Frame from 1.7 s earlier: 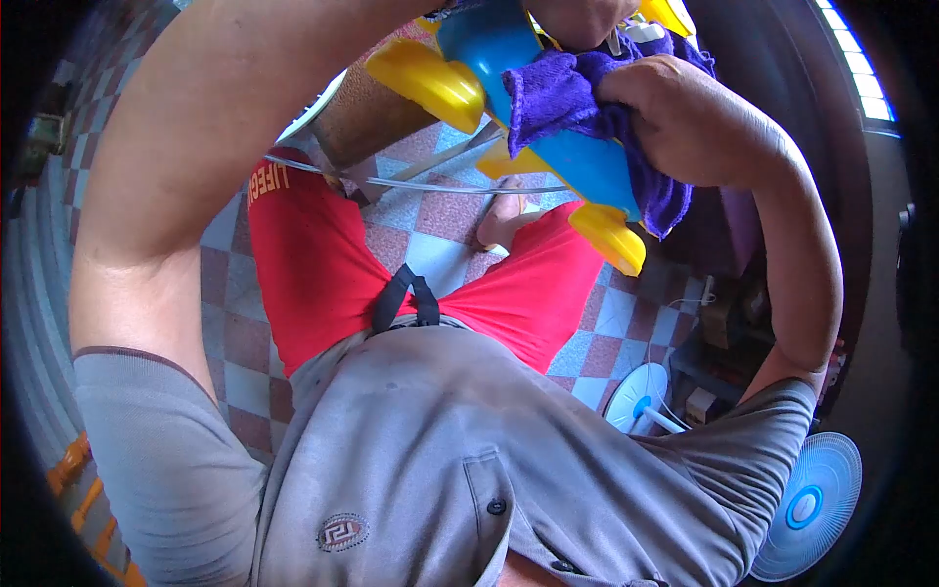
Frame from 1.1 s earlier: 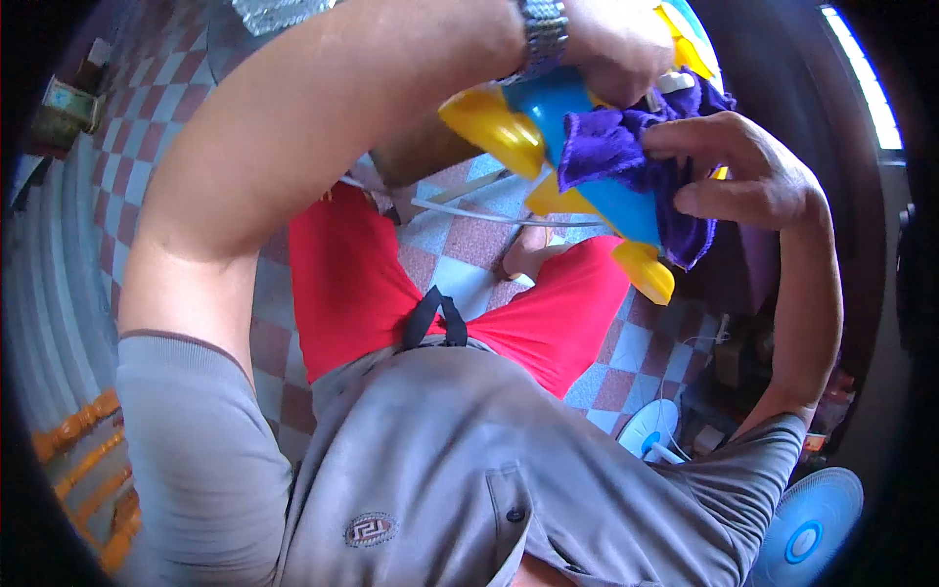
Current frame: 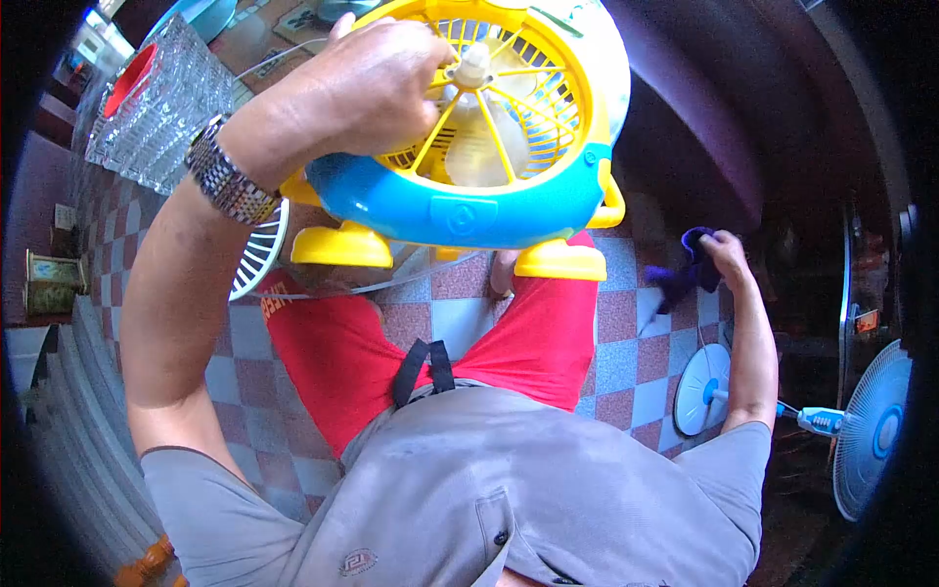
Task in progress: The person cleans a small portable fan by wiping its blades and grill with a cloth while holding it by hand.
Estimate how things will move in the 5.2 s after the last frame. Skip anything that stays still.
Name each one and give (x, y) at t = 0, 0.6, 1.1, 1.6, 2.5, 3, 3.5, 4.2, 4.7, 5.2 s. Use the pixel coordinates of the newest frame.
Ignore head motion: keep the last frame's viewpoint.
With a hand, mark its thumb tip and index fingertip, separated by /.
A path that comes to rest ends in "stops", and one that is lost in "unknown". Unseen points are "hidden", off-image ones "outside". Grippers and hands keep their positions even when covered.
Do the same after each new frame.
yellow and blue portable fan: (467, 129) (465, 125) (469, 124) (470, 126) (466, 126) (457, 127) (455, 127) (463, 132) (429, 133) (447, 128)
purple cloth: (685, 271) (645, 272) (636, 288) (631, 298) (629, 301) (630, 298) (670, 207) (550, 120) (544, 113) (519, 121)
left hand: (426, 97)/(437, 65) (414, 103)/(436, 65) (428, 143)/(445, 66) (423, 108)/(450, 55) (393, 135)/(448, 50) (400, 114)/(430, 79) (383, 131)/(428, 85) (434, 117)/(449, 75) (426, 98)/(412, 94) (429, 102)/(419, 93)
right hand: (699, 245)/(699, 247) (656, 259)/(657, 261) (649, 280)/(651, 281) (641, 285)/(643, 285) (638, 291)/(640, 291) (641, 287)/(642, 288) (696, 187)/(686, 186) (578, 232)/(524, 128) (558, 223)/(552, 173) (541, 173)/(508, 161)

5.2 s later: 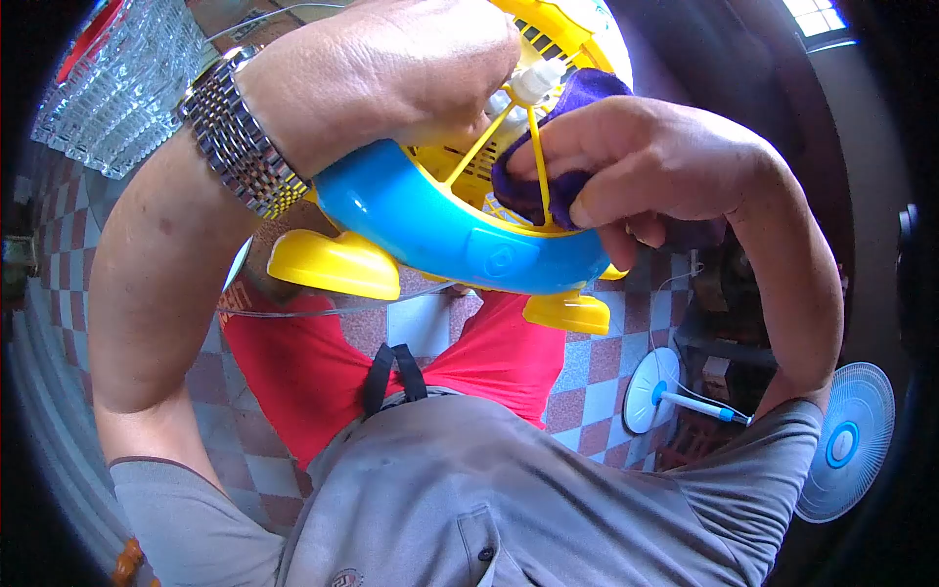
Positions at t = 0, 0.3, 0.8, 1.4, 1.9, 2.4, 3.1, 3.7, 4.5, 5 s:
purple cloth: (565, 147) (585, 127) (585, 123) (552, 156) (598, 118) (683, 100) (583, 123) (588, 130) (657, 246) (629, 269)
left hand: (477, 108)/(461, 92) (463, 100)/(451, 95) (496, 95)/(477, 90) (487, 99)/(472, 90) (465, 113)/(471, 79) (455, 116)/(466, 79) (456, 112)/(466, 80) (468, 112)/(469, 84) (494, 110)/(485, 82) (469, 92)/(495, 70)
right hand: (590, 216)/(536, 185) (597, 212)/(589, 204) (599, 200)/(597, 191) (565, 161)/(528, 155) (614, 195)/(600, 172) (749, 116)/(722, 69) (573, 155)/(566, 135) (599, 194)/(590, 179) (692, 208)/(681, 216) (661, 238)/(647, 236)

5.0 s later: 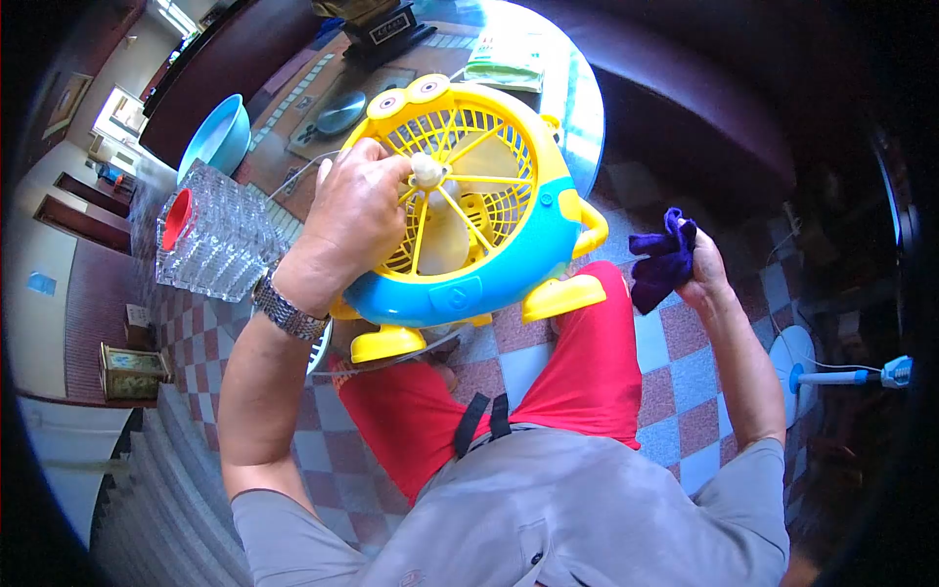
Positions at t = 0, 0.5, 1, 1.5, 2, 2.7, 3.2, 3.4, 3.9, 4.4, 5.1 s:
yellow and blue portable fan: (446, 208) (447, 211) (449, 207) (451, 210) (447, 210) (446, 211) (445, 213) (443, 216) (439, 225) (412, 237) (417, 242)
purple cloth: (663, 261) (637, 263) (627, 280) (641, 243) (546, 172) (530, 185) (529, 167) (540, 117) (501, 192) (474, 218) (504, 226)
left hand: (404, 195)/(413, 171) (403, 191)/(394, 164) (407, 190)/(393, 158) (421, 217)/(403, 169) (408, 248)/(399, 177) (403, 239)/(401, 186) (411, 231)/(403, 190) (416, 226)/(409, 188) (415, 228)/(411, 187) (399, 241)/(386, 226) (404, 241)/(395, 223)
right hand: (683, 216)/(667, 221) (646, 206)/(637, 213) (633, 230)/(625, 233) (660, 206)/(647, 208) (553, 161)/(548, 145) (526, 177)/(523, 159) (521, 147)/(509, 134) (534, 113)/(507, 72) (520, 160)/(517, 159) (461, 211)/(464, 201) (514, 207)/(451, 129)

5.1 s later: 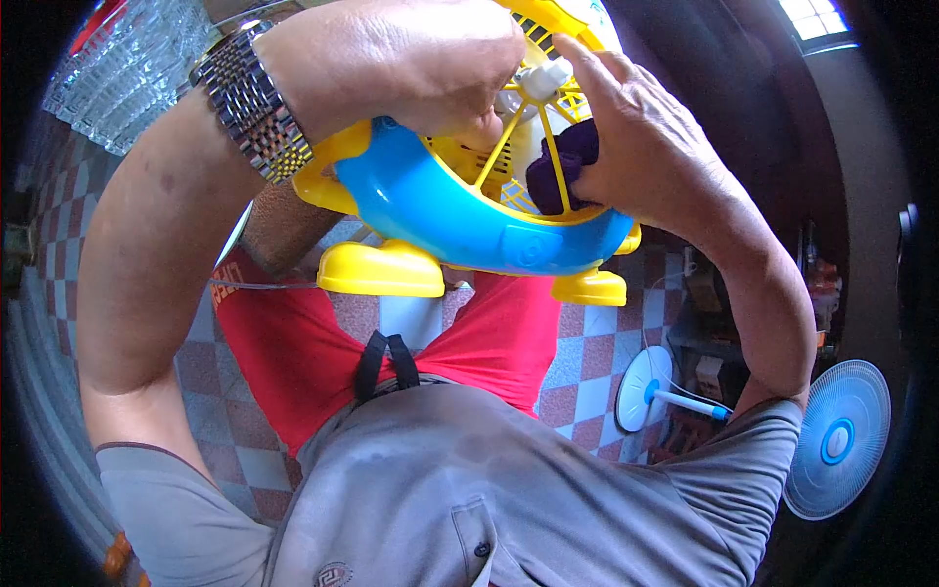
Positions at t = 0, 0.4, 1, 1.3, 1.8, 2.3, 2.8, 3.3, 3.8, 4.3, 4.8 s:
yellow and blue portable fan: (496, 139) (501, 138) (500, 131) (498, 122) (510, 125) (507, 124) (506, 121) (509, 121) (510, 123) (508, 122) (502, 121)
purple cloth: (562, 167) (547, 177) (530, 173) (530, 165) (529, 162) (535, 161) (545, 173) (589, 144) (561, 161) (555, 152) (541, 145)
left hand: (487, 129)/(464, 100) (477, 120)/(474, 78) (467, 120)/(462, 78) (474, 124)/(459, 82) (483, 135)/(464, 76) (479, 136)/(464, 85) (478, 130)/(465, 80) (487, 138)/(468, 79) (483, 130)/(472, 80) (480, 128)/(469, 79) (474, 123)/(463, 75)
right hand: (576, 154)/(570, 43) (580, 151)/(561, 41) (568, 140)/(562, 51) (572, 136)/(558, 35) (557, 168)/(555, 39) (569, 137)/(549, 36) (568, 121)/(545, 35) (595, 126)/(579, 31) (590, 132)/(572, 34) (565, 130)/(573, 28) (559, 116)/(563, 25)

